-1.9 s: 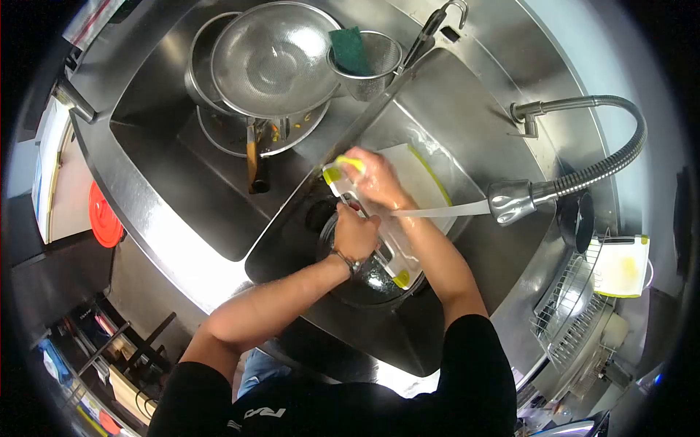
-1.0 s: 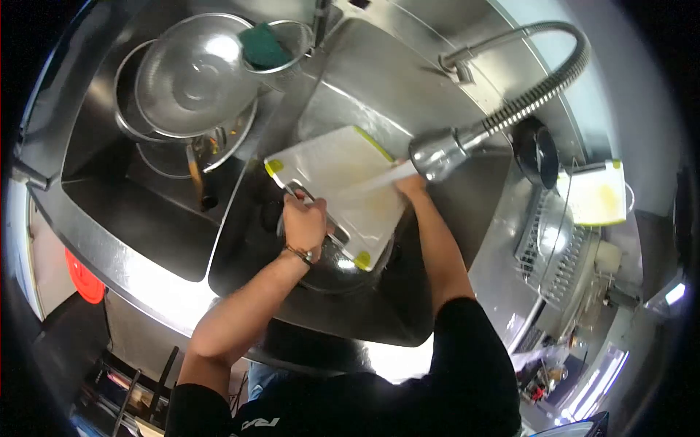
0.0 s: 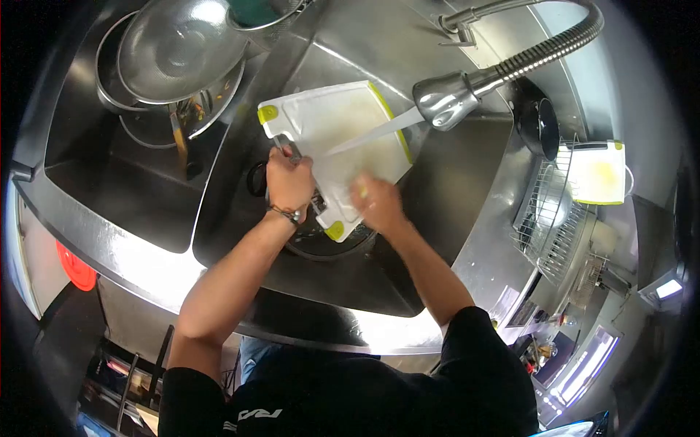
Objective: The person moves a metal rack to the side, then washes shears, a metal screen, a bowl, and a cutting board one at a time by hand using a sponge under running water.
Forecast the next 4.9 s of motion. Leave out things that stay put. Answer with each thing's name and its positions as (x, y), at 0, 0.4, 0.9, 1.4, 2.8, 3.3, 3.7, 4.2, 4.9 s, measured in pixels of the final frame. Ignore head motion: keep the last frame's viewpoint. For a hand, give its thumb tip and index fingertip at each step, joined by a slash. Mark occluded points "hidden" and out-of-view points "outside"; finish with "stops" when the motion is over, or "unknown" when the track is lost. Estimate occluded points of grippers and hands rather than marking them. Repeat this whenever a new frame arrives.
large white cutting board with green corners: (337, 147) (338, 146) (332, 144) (332, 144) (392, 107) (247, 124) (258, 140) (242, 147) (237, 121)
yellow and green sponge: (362, 190) (347, 206) (360, 158) (337, 142) (450, 111) (414, 147) (292, 184) (305, 140) (254, 102)
left hand: (310, 158)/(299, 152) (306, 152)/(296, 148) (304, 154)/(292, 150) (303, 155)/(290, 150) (355, 82)/(345, 75) (167, 163)/(161, 184) (179, 175)/(150, 211) (167, 179)/(139, 212) (181, 155)/(148, 191)
right hand: (344, 191)/(351, 187) (337, 200)/(345, 195) (348, 153)/(355, 151) (337, 139)/(341, 136) (443, 101)/(450, 101) (414, 146)/(426, 129) (295, 186)/(306, 156) (296, 149)/(305, 134) (270, 88)/(281, 79)

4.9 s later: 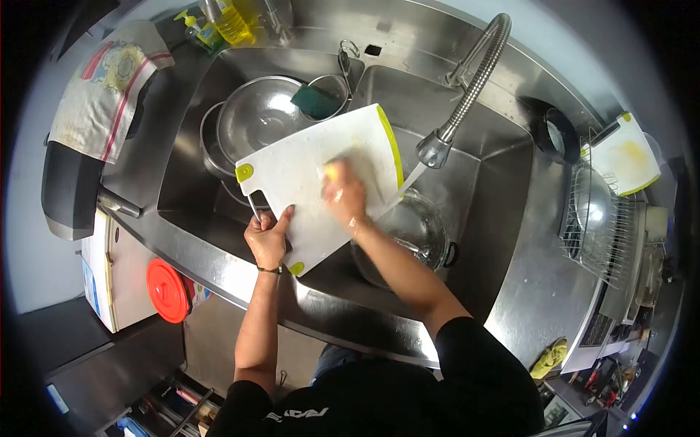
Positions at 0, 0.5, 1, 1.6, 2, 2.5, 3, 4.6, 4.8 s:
yellow and green sponge: (331, 172) (377, 129) (325, 150) (281, 177) (303, 148) (384, 140) (398, 174) (316, 180) (321, 261)
right hand: (340, 161)/(346, 154) (353, 135)/(363, 129) (329, 144)/(336, 136) (285, 168)/(290, 159) (306, 150)/(309, 139) (390, 129)/(392, 127) (384, 175)/(389, 173) (310, 184)/(318, 174) (317, 242)/(321, 226)

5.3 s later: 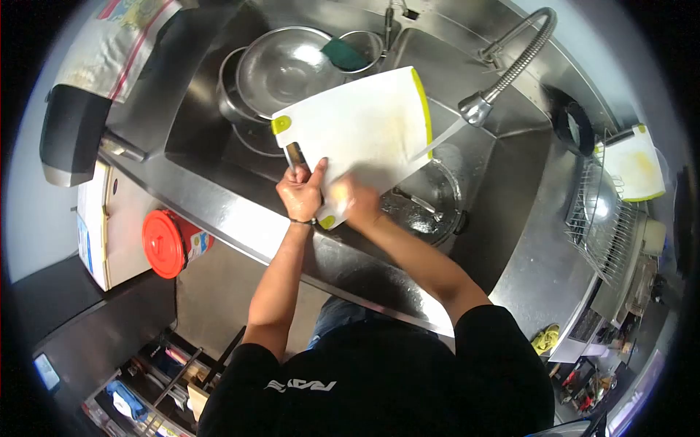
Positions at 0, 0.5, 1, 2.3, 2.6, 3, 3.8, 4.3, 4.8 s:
yellow and green sponge: (339, 194) (412, 142) (422, 161) (403, 175) (417, 162) (419, 108) (426, 133) (432, 143) (410, 94)
right hand: (340, 183)/(347, 173) (415, 139)/(425, 134) (422, 149)/(430, 148) (409, 168)/(412, 164) (422, 155)/(426, 150) (419, 112)/(423, 110) (427, 129)/(429, 127) (429, 136)/(433, 135) (396, 90)/(400, 89)

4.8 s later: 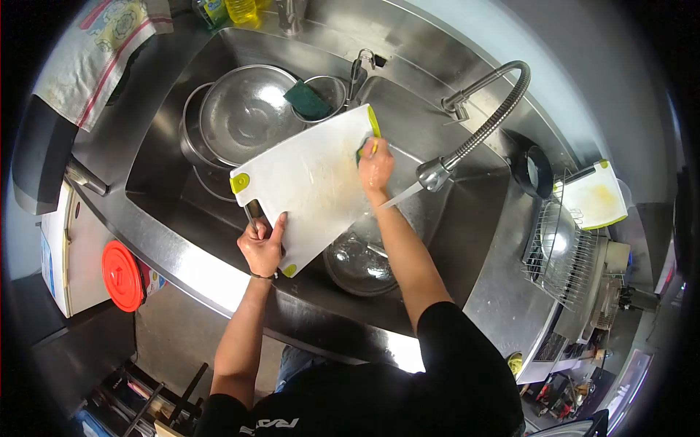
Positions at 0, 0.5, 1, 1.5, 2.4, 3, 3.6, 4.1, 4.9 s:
large white cutting board with green corners: (311, 186) (311, 182) (316, 183) (324, 198) (443, 245) (466, 279) (382, 222) (398, 225) (289, 215)
yellow and green sponge: (370, 147) (341, 148) (304, 140) (385, 198) hidden hidden hidden hidden hidden
left hand: (281, 215)/(262, 238) (284, 215)/(266, 237) (283, 208)/(263, 231) (288, 207)/(267, 227) (355, 214)/(357, 225) (392, 176)/(420, 188) (310, 223)/(332, 176) (341, 238)/(323, 238) (241, 257)/(219, 274)
right hand: (356, 143)/(360, 142) (340, 138)/(343, 138) (307, 129)/(317, 126) (381, 196)/(385, 194) (524, 267)/(510, 263) (516, 324)/(520, 318) (438, 236)/(426, 229) (466, 213)/(459, 210) (416, 229)/(424, 220)

